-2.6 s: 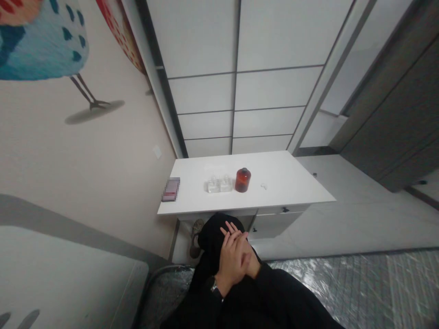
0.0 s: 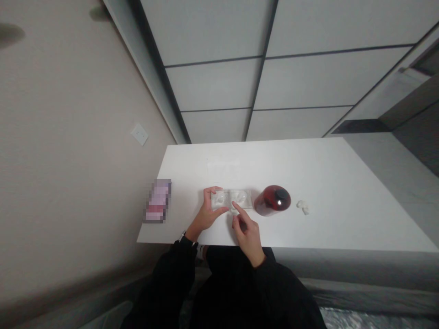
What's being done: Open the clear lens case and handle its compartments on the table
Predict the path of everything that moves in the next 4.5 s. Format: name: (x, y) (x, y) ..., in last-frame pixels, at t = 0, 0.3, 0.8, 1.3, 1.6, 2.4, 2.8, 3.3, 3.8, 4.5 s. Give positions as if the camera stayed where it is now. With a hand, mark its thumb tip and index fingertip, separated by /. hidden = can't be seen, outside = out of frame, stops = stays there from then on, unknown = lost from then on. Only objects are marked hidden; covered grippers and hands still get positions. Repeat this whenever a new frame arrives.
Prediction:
white pump cap with tube: (219, 196) (219, 196) (219, 196) (219, 197) (219, 195) (212, 186) (221, 186) (215, 162) (217, 160) (218, 164)
left hand: (228, 207)/(219, 192) (227, 207)/(219, 192) (227, 206)/(219, 190) (227, 207)/(220, 191) (222, 202)/(216, 182) (216, 190)/(211, 179) (223, 193)/(222, 180) (222, 162)/(219, 159) (223, 164)/(218, 158) (238, 201)/(251, 190)
right hand: (234, 217)/(232, 203) (234, 218)/(232, 203) (234, 218)/(232, 203) (235, 218)/(232, 203) (232, 220)/(229, 203) (231, 220)/(227, 203) (231, 220)/(227, 204) (232, 220)/(227, 204) (232, 220)/(227, 204) (244, 217)/(239, 204)

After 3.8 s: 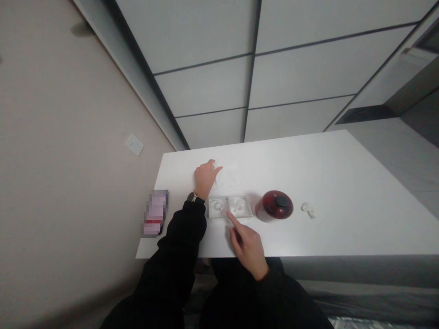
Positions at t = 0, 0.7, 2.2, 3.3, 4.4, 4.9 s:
white pump cap with tube: (238, 205) (238, 205) (238, 202) (240, 203) (238, 193) (238, 193)
left hand: (221, 168)/(215, 163) (236, 211)/(249, 198) (240, 219)/(240, 189) (244, 218)/(242, 182) (242, 201)/(241, 186) (243, 201)/(243, 186)
right hand: (232, 230)/(226, 213) (245, 227)/(239, 212) stops

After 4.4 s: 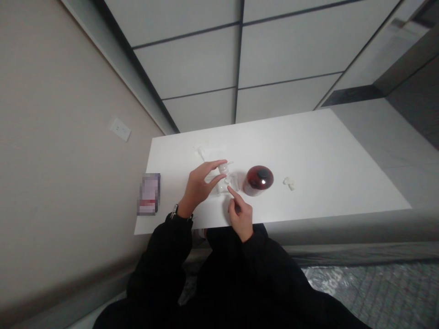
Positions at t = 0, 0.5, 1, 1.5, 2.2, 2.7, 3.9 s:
white pump cap with tube: (224, 169) (223, 169) (224, 168) (223, 167) (224, 169) (226, 167) (210, 149)
left hand: (227, 176)/(226, 163) (227, 176)/(227, 163) (228, 176)/(228, 163) (227, 174)/(226, 160) (228, 175)/(228, 162) (229, 175)/(229, 160) (212, 150)/(214, 142)

